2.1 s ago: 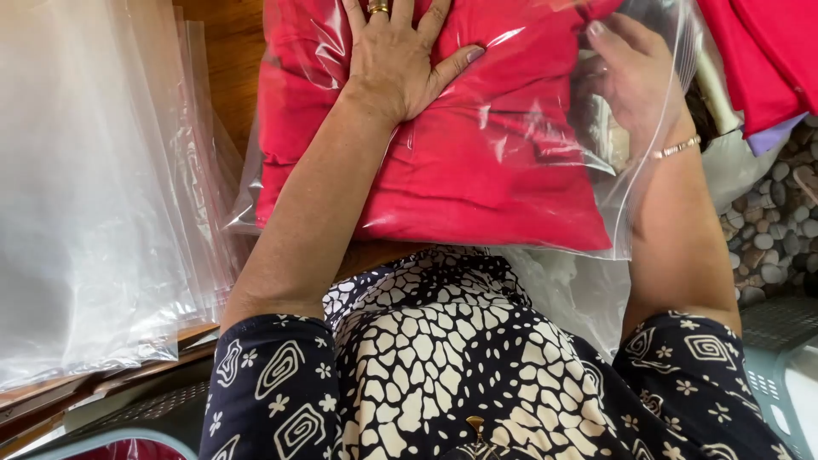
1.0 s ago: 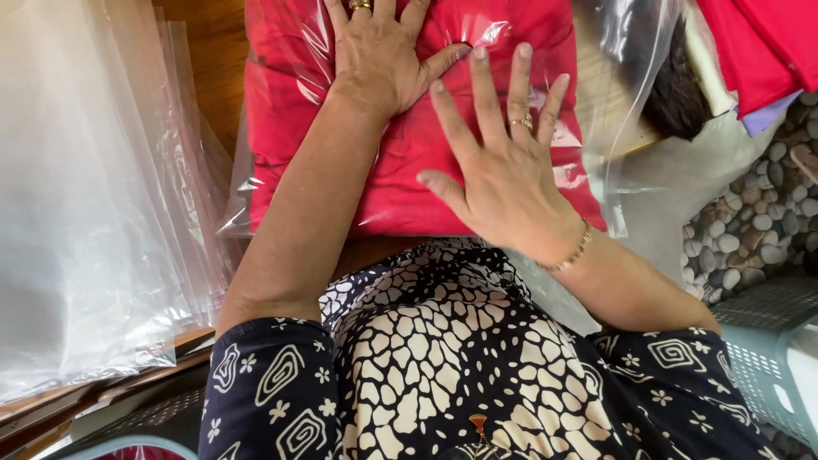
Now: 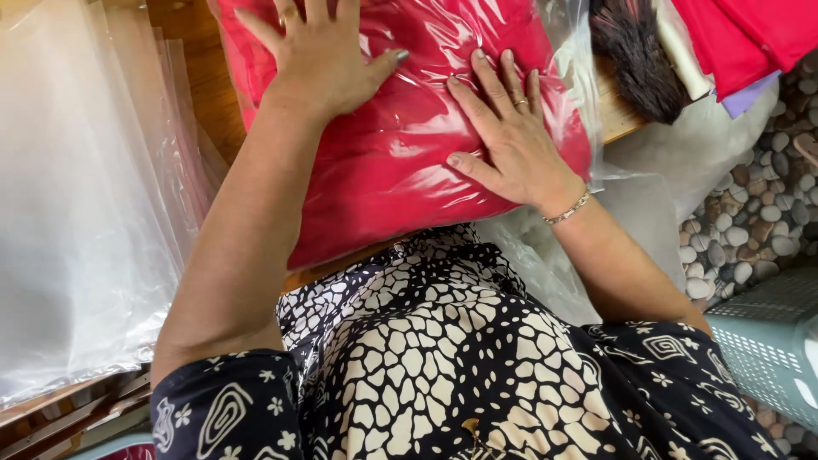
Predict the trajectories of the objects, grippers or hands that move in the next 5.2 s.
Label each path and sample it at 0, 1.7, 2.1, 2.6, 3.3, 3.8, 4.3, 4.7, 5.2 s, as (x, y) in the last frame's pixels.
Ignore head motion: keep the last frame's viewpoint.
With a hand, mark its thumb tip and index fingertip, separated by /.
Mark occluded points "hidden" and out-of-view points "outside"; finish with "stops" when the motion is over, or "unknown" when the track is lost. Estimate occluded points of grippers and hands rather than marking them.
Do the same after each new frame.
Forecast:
clear zip bag with red fabric inside: (403, 102) (405, 111) (390, 113) (386, 113) (398, 107) (398, 109) (398, 110) (403, 102) (395, 115)
left hand: (402, 58)/outside (481, 74)/outside (483, 82)/outside (479, 81)/(452, 9) (479, 80)/(445, 5) (478, 75)/(444, 2) (482, 77)/(448, 1) (478, 82)/(448, 1) (483, 82)/outside
right hand: (448, 159)/(448, 81) outside outside outside (580, 9)/(592, 51) (622, 110)/(610, 97) (651, 36)/(617, 54) outside outside

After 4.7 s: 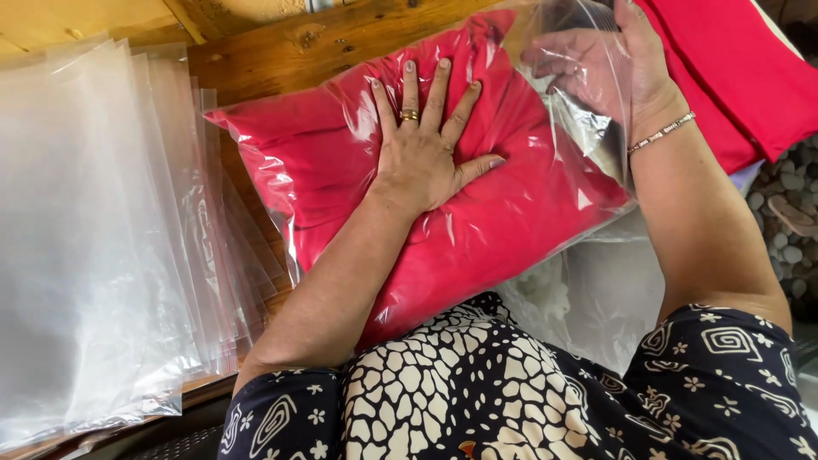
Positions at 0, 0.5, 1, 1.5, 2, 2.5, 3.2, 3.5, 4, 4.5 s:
clear zip bag with red fabric inside: (428, 166) (417, 175) (422, 177) (423, 179) (415, 180) (412, 173) (413, 176) stops
right hand: outside/(537, 50) outside/(464, 24) unknown

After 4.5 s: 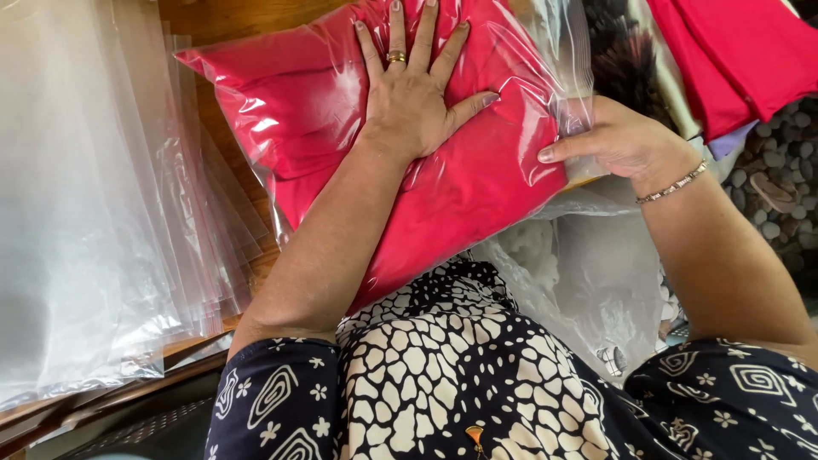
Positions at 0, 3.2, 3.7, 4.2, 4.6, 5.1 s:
clear zip bag with red fabric inside: (396, 134) (421, 172) (437, 171) (407, 141) (398, 134) (399, 134)
left hand: (495, 97)/(465, 22) (330, 73)/(295, 55) (327, 106)/(316, 97) (371, 8)/outside (377, 14)/outside (390, 12)/outside
right hand: (544, 160)/(518, 128) (564, 123)/(565, 114) unknown

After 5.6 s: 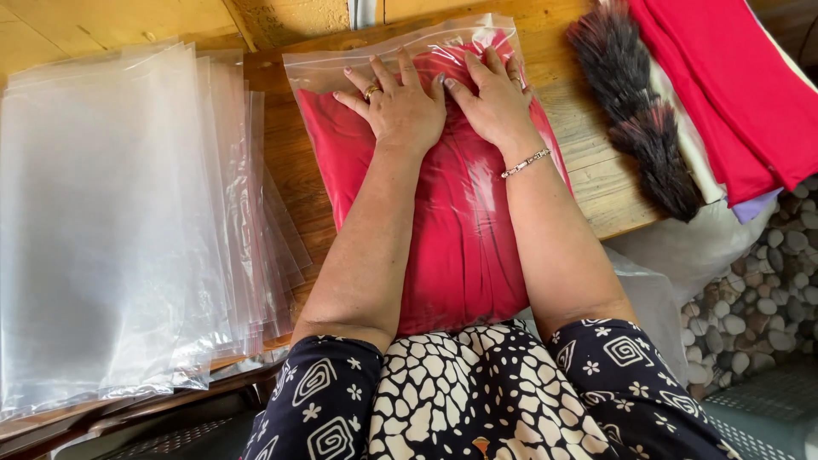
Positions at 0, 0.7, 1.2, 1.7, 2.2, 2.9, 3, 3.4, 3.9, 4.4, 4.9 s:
clear zip bag with red fabric inside: (432, 179) (439, 181) (437, 177) (449, 193) (457, 172) (414, 188) (410, 180) (395, 188) (407, 194) (413, 187) (415, 183)
left hand: (438, 78)/(399, 49) (442, 89)/(409, 61) (440, 70)/(404, 56) (449, 153)/(381, 61) (391, 124)/(395, 45) (447, 67)/(396, 30) (452, 85)/(404, 47) (460, 92)/(406, 48) (477, 104)/(433, 53) (482, 104)/(444, 50) (502, 117)/(474, 58)
right hand: (449, 80)/(467, 52) (410, 103)/(426, 62) (443, 142)/(461, 101) (458, 129)/(480, 88) (544, 195)/(558, 152) (563, 114)/(560, 101) (528, 76)/(534, 76) (478, 19)/(487, 23) (524, 42)/(526, 55) (509, 47)/(495, 53) (519, 29)/(472, 34)

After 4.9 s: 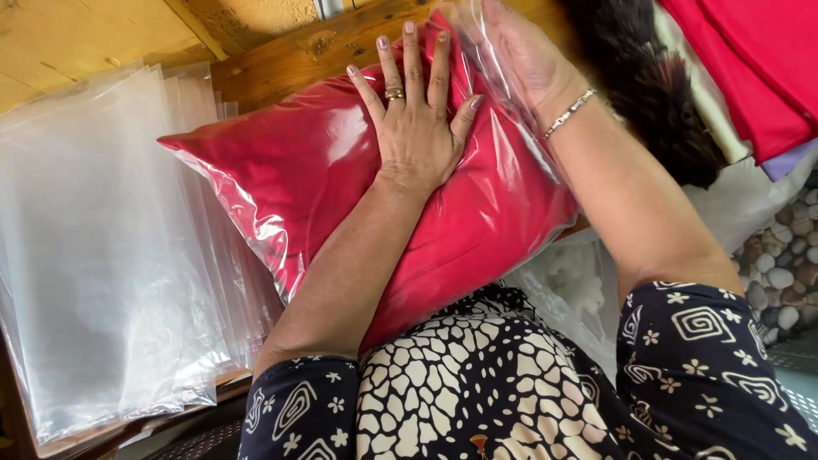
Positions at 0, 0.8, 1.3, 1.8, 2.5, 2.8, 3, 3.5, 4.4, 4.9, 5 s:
clear zip bag with red fabric inside: (396, 181) (400, 184) (405, 181) (394, 186) (387, 179) (378, 176) (378, 177) (372, 174) (378, 176) (377, 184) (378, 186)
left hand: (481, 99)/(444, 38) (475, 100)/(441, 47) (468, 86)/(414, 39) unknown
right hand: outside/(436, 12) (551, 150)/(538, 123) (577, 184)/(567, 178) (580, 179)/(575, 183) (580, 230)/(566, 224) (562, 223)/(566, 219) (577, 205)/(604, 212) (561, 224)/(587, 228) (592, 215)/(606, 187) (490, 231)/(526, 171) (489, 227)/(523, 170)

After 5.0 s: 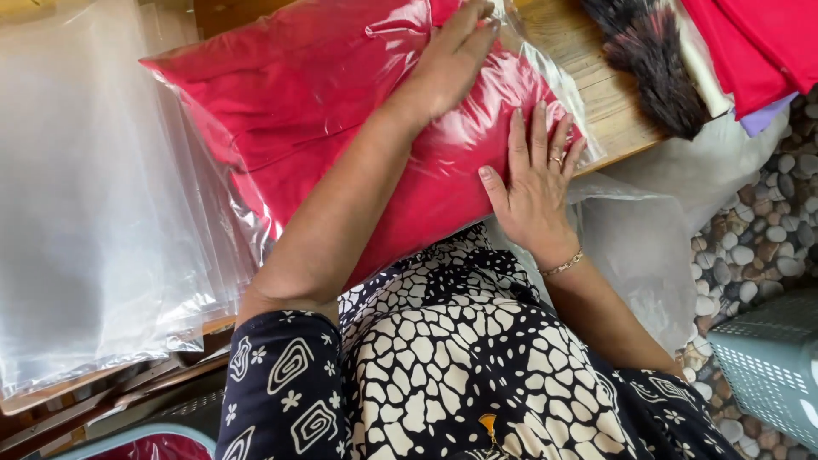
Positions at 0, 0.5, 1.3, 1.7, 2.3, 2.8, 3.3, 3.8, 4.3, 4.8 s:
clear zip bag with red fabric inside: (371, 128) (427, 121) (443, 133) (443, 121) (442, 124) (438, 123) (432, 125) (433, 120) (444, 124) (452, 114)
left hand: (493, 25)/(492, 12) (370, 54)/(323, 45) (471, 69)/(427, 28) (466, 79)/(427, 37) (471, 90)/(431, 42) (466, 84)/(429, 41) (436, 26)/outside (435, 34)/outside (436, 39)/outside (420, 6)/outside
right hand: (484, 169)/(518, 112) (533, 94)/(584, 34) (465, 93)/(480, 35) (460, 92)/(477, 39) (479, 91)/(484, 26) (454, 49)/outside (453, 50)/outside (453, 43)/outside (418, 181)/(429, 94) (411, 232)/(413, 152)

